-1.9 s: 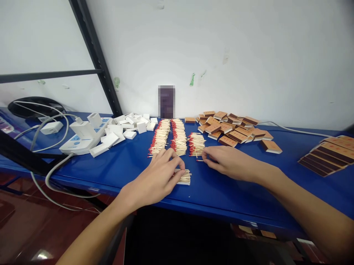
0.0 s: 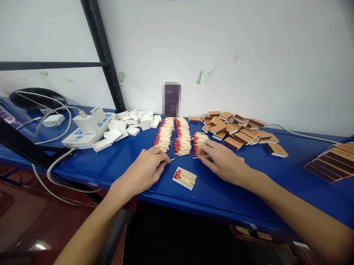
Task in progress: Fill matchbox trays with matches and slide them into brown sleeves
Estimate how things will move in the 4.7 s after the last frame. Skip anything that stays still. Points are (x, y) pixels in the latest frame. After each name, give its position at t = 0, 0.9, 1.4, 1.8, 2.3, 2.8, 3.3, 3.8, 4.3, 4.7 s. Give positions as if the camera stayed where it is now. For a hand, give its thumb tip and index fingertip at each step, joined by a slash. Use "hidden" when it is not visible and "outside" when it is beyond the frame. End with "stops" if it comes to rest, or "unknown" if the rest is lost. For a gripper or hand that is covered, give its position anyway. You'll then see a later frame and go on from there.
white matchbox tray: (185, 178) (185, 178) (185, 178) (185, 180) (176, 177) (176, 177) (177, 180) stops
left hand: (166, 162)/(170, 165) (176, 156)/(184, 149) (186, 172)/(187, 155) (185, 186)/(190, 165) (176, 181)/(178, 166) (173, 186)/(186, 170) (175, 188)/(187, 173) (176, 183)/(183, 162) (156, 154)/(157, 156) (155, 153)/(154, 158)
right hand: (200, 155)/(200, 159) (200, 150)/(197, 150) (192, 162)/(191, 165) (191, 175)/(192, 177) (193, 158)/(194, 160) (193, 159)/(193, 156) (199, 160)/(194, 158) (199, 160)/(195, 159) (189, 170)/(186, 171) (200, 170)/(203, 175)

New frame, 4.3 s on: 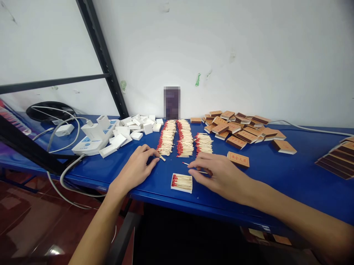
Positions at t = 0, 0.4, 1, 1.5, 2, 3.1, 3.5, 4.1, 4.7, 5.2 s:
red-tipped match: (203, 172) (198, 172) (199, 162) hidden hidden hidden hidden hidden hidden hidden
red-tipped match: (161, 157) (161, 157) (171, 167) hidden hidden hidden hidden hidden hidden hidden
red-tipped match: hidden hidden hidden (162, 161) (163, 164) (163, 164) (166, 166) (180, 173) stops
left hand: (160, 157)/(161, 159) (159, 156)/(158, 161) (166, 165)/(176, 161) (162, 161)/(166, 156) (160, 160)/(159, 164) (155, 166)/(153, 170) (173, 168)/(174, 169) (173, 168)/(172, 173) (175, 163)/(180, 157) (181, 190)/(186, 177)
right hand: (192, 171)/(190, 172) (204, 171)/(207, 176) (205, 159)/(196, 158) (195, 170)/(195, 172) (199, 167)/(197, 168) (209, 158)/(210, 160) (207, 160)/(208, 164) (201, 162)/(201, 168) (203, 160)/(202, 161) (193, 178)/(195, 182)

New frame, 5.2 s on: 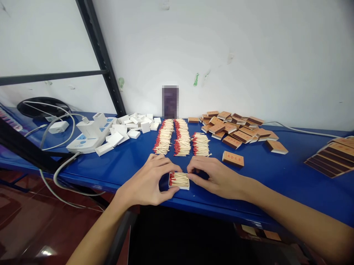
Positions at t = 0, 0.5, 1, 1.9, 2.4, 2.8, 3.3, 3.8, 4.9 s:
white matchbox tray: (179, 180) (182, 183) (183, 182) (184, 184) (184, 182) (185, 182) (185, 185) (184, 191) (191, 196)
brown matchbox sleeve: (233, 160) (233, 160) (233, 160) (232, 159) (211, 193) (208, 191) (206, 190) (197, 193) (205, 197)
left hand: (178, 188)/(182, 175) (182, 191)/(181, 181) (183, 193)/(181, 180) (182, 191)/(183, 184) (182, 191)/(181, 178) (183, 192)/(180, 185) (184, 193)/(187, 183) (195, 207)/(199, 182) (196, 215)/(198, 184)
right hand: (189, 176)/(192, 180) (188, 177)/(190, 180) (187, 182)/(189, 182) (235, 157)/(238, 159) (211, 197)/(210, 189) (212, 198)/(203, 186) (207, 196)/(202, 185) (200, 201)/(196, 191) (211, 204)/(206, 191)

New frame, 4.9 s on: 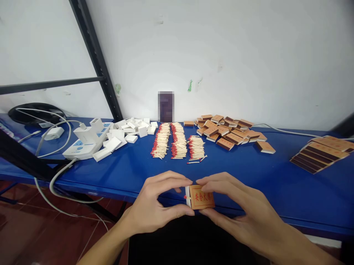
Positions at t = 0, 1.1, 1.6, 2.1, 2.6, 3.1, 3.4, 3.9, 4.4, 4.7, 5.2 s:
white matchbox tray: (189, 197) hidden (188, 182) (189, 184) hidden hidden hidden hidden hidden hidden hidden
brown matchbox sleeve: (202, 197) (197, 188) (207, 189) (203, 189) (196, 186) (344, 155) (301, 166) stops
white matchbox tray: hidden hidden hidden hidden hidden hidden (116, 141) (119, 142) (121, 143) (121, 143) (187, 190)
brown matchbox sleeve: hidden hidden hidden hidden (228, 142) (228, 142) (228, 142) (228, 142) (232, 137) (238, 158) (240, 161)
left hand: (194, 215)/(195, 185) (184, 190)/(188, 178) (181, 175)/(183, 174) (183, 180)/(185, 174) (176, 183)/(185, 171) (186, 191)/(194, 186) (188, 191)/(194, 189) (139, 149)/(137, 144) (118, 145)/(121, 139) (118, 144)/(120, 136) (186, 199)/(192, 184)
right hand: (207, 204)/(203, 192) (202, 194)/(195, 187) (210, 193)/(205, 183) (205, 195)/(201, 185) (198, 193)/(194, 185) (322, 159)/(330, 155) (299, 169)/(297, 169) (246, 143)/(243, 138) (234, 140)/(233, 136) (242, 162)/(239, 152) (200, 165)/(194, 163)

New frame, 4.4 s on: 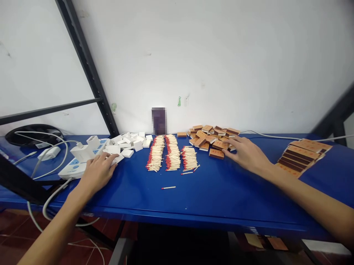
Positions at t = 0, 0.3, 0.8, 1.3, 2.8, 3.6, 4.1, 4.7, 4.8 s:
white matchbox tray: (117, 159) (117, 159) (181, 202) (179, 203) stops
brown matchbox sleeve: (221, 146) (228, 166) stops
red-tipped match: hidden hidden hidden hidden hidden hidden (170, 186) (165, 194) (161, 197)
red-tipped match: hidden hidden hidden hidden (193, 170) (193, 170) (188, 171) (184, 175) (181, 182)
left hand: (115, 161)/(117, 155) (114, 160)/(116, 152) (180, 212)/(185, 195) (164, 187)/(164, 190) (156, 178)/(159, 179) (153, 170)/(152, 169) (168, 185)/(167, 187) (167, 185)/(170, 186) (163, 187)/(171, 188)
right hand: (223, 149)/(223, 145) (233, 170)/(229, 160) (193, 176)/(188, 174) (188, 178)/(191, 182) (184, 196)/(184, 195) (186, 207)/(181, 208) (194, 172)/(191, 170) (190, 175)/(191, 178) (187, 182)/(189, 186)

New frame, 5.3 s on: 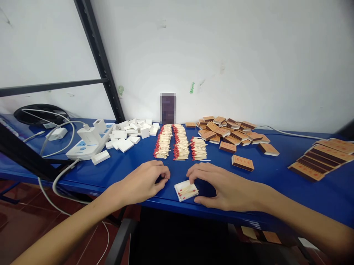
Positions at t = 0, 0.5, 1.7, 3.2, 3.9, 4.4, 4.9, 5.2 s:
left hand: (166, 178)/(167, 183) (170, 179)/(171, 181) (155, 160)/(154, 161) (178, 181)/(174, 184) (170, 166)/(168, 170) (166, 155)/(162, 161) (166, 162)/(163, 165) (167, 161)/(166, 163)
right hand: (198, 200)/(191, 187) (196, 196)/(196, 194) (197, 185)/(195, 179) (194, 174)/(188, 173) (185, 160)/(187, 163) (191, 178)/(195, 184) (206, 160)/(206, 162) (205, 159)/(207, 163)

